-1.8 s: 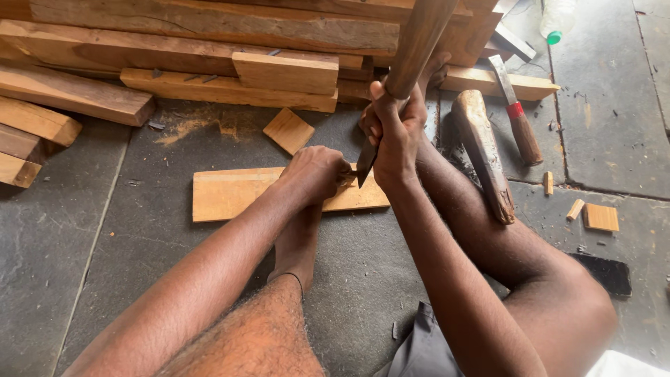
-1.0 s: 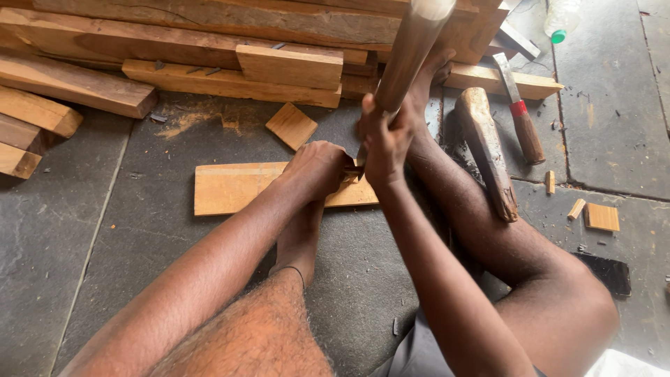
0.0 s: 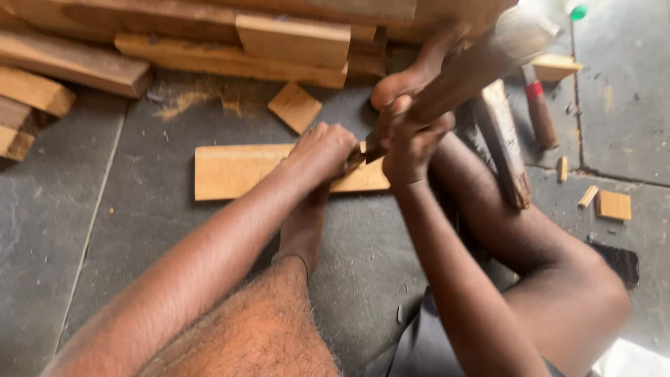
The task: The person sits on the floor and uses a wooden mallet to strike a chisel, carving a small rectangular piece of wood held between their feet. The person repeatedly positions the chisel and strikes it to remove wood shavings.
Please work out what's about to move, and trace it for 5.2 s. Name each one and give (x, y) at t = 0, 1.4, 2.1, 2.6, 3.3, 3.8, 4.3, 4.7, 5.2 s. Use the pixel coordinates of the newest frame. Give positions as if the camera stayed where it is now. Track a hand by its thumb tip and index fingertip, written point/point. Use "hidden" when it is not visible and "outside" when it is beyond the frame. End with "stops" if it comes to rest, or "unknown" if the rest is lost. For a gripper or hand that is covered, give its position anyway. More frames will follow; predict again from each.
large wooden-handled chisel: (440, 99) (450, 145) (465, 131) (396, 122) (407, 113) (536, 161) (544, 161) (543, 163) (558, 162)
small rectangular wood piece: (356, 157) (356, 159) (355, 167) (355, 166) (358, 161) (363, 158) (365, 163) (363, 170) (371, 163)
left hand: (355, 161)/(355, 158) (346, 158)/(354, 155) (345, 169)/(355, 162) (346, 159)/(346, 156) (349, 165)/(343, 161) (354, 149)/(354, 138) (341, 187)/(354, 160) (357, 202)/(356, 141) (353, 164)/(361, 150)
right hand: (399, 107)/(396, 125) (413, 136)/(412, 140) (417, 121)/(417, 123) (369, 127)/(371, 131) (377, 123)/(378, 128) (501, 144)/(493, 159) (507, 143)/(497, 158) (506, 146)/(501, 158) (515, 145)/(508, 156)

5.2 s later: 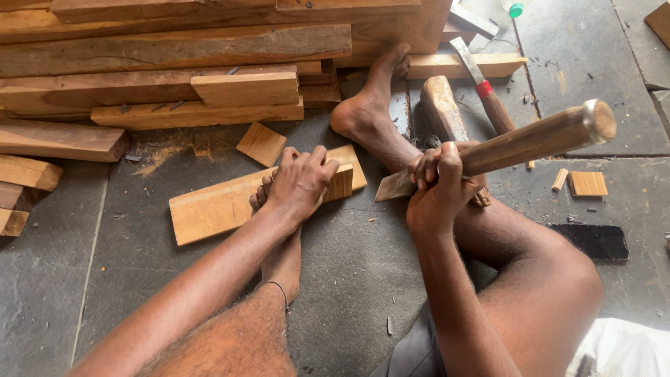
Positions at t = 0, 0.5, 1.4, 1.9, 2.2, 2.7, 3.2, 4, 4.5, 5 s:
large wooden-handled chisel: (490, 156) (492, 163) (501, 165) (514, 167) (513, 165) (519, 168) (506, 168) (468, 134) (364, 93) (355, 99)
small rectangular wood piece: (338, 181) (322, 167) (347, 181) (344, 212) (345, 213) (338, 182) (326, 185) (317, 190) (310, 194) (310, 194)
left hand: (321, 185)/(327, 171) (306, 165)/(310, 159) (331, 190)/(330, 182) (340, 228)/(349, 219) (341, 229)/(357, 214) (327, 187)/(330, 186) (314, 183)/(318, 181) (417, 201)/(418, 70) (417, 93)/(407, 76) (403, 99)/(391, 81)
right hand: (449, 146)/(445, 157) (448, 151)/(448, 160) (458, 153)/(455, 163) (468, 154)/(466, 166) (469, 150)/(468, 163) (471, 151)/(471, 162) (460, 155)/(460, 166) (398, 153)/(401, 154) (452, 172)/(489, 141) (451, 173)/(477, 149)

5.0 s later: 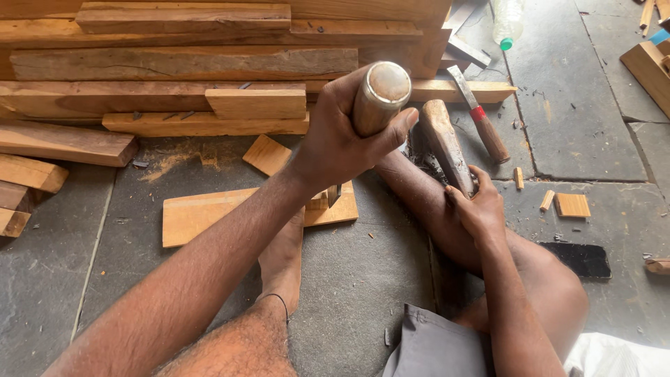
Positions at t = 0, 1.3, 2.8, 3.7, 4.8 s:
large wooden-handled chisel: (371, 117) (356, 101) (354, 130) (366, 142) (360, 146)
club-shaped wooden mallet: (448, 152) (529, 128) (435, 115) (622, 104) (581, 109)
left hand: (415, 119)/(405, 102) (398, 104)/(389, 88) (382, 136)/(379, 124) (392, 153)/(393, 139) (381, 158)/(378, 150)
right hand: (448, 189)/(472, 166) (513, 197)/(535, 168) (473, 219)/(487, 158) (481, 224)/(496, 160) (496, 197)/(525, 133)

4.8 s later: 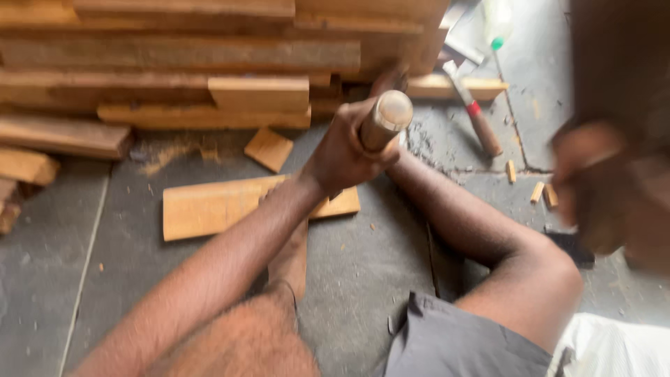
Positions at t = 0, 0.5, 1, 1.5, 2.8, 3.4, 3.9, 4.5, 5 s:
large wooden-handled chisel: (377, 132) (381, 142) (369, 144) (355, 139) (397, 183) (408, 172) (390, 154) (412, 159) (408, 139)
club-shaped wooden mallet: (620, 89) (549, 91) (527, 109) (463, 106) (384, 170) stops
small rectangular wood piece: hidden hidden hidden hidden (325, 198) (345, 167) (327, 177) (330, 187) (337, 188)
left hand: (397, 143)/(394, 136) (399, 147)/(396, 138) (386, 156)/(381, 144) (372, 152)/(366, 146) (321, 199)/(316, 191) (325, 173)/(323, 160) (309, 187)/(317, 178) (320, 190)/(313, 188) (366, 191)/(361, 145)
right hand: (514, 179)/(539, 120) (517, 175)/(541, 116) (493, 182)/(513, 131) (478, 183)/(492, 150) (377, 209)/(371, 218) (363, 204)/(364, 196) (346, 181)/(352, 177) (370, 186)/(373, 183) (366, 181)/(372, 180)

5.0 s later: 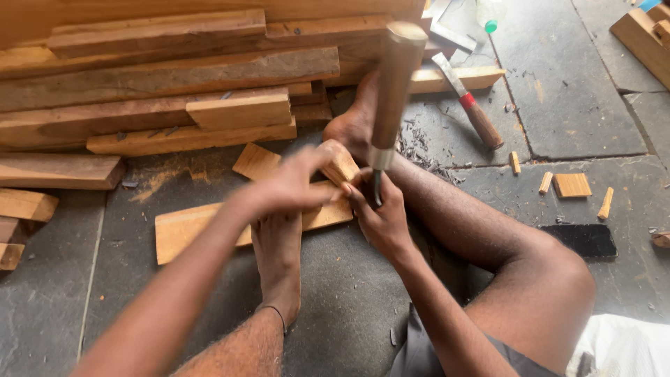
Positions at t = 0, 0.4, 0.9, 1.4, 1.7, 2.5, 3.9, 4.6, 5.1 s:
large wooden-handled chisel: (383, 141) (345, 97) (360, 107) (361, 101) (350, 117) (322, 177) (351, 115) (331, 115) (325, 159)
left hand: (344, 199)/(339, 152) (391, 93)/(370, 75) (400, 106)/(384, 71) (398, 96)/(383, 52) (385, 104)/(383, 68) (364, 142)/(355, 136) (368, 122)/(369, 88) (355, 115)/(350, 95) (353, 146)/(348, 142)
right hand: (344, 189)/(351, 187) (345, 192)/(341, 154) (337, 194)/(334, 163) (336, 193)/(332, 165) (381, 159)/(376, 145) (296, 88)/(281, 77) (270, 107)/(310, 123) (285, 89)/(304, 104) (270, 94)/(305, 114)

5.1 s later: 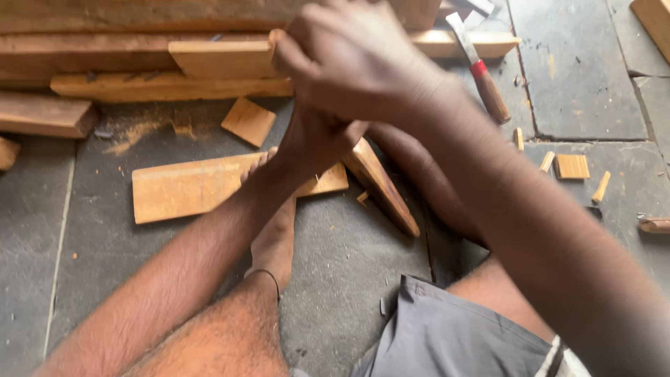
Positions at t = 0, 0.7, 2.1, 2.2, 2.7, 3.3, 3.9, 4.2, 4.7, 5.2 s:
large wooden-handled chisel: (333, 131) (356, 98) (336, 84) (339, 74) (346, 83) (352, 81) (346, 78) (338, 83) (336, 88) (333, 85)
club-shaped wooden mallet: (377, 182) (377, 182) (352, 170) (353, 170) (409, 134) (508, 121) (444, 46) (526, 46) (423, 68) (418, 59)
left hand: (363, 119)/(358, 114) (373, 107)/(374, 84) (387, 81)/(372, 68) (385, 75)/(371, 61) (390, 87)/(383, 71) (385, 82)/(378, 66) (379, 82)/(365, 81) (369, 84)/(363, 67) (367, 93)/(354, 83) (360, 89)/(352, 74)
right hand: (286, 53)/(319, 79) (378, 90)/(400, 61) (363, 206)/(376, 179) (363, 207)/(375, 183) (388, 200)/(401, 190) (428, 199)/(467, 187) (355, 98)/(377, 51) (303, 90)/(300, 38) (294, 97)/(294, 42) (451, 191)/(469, 136)

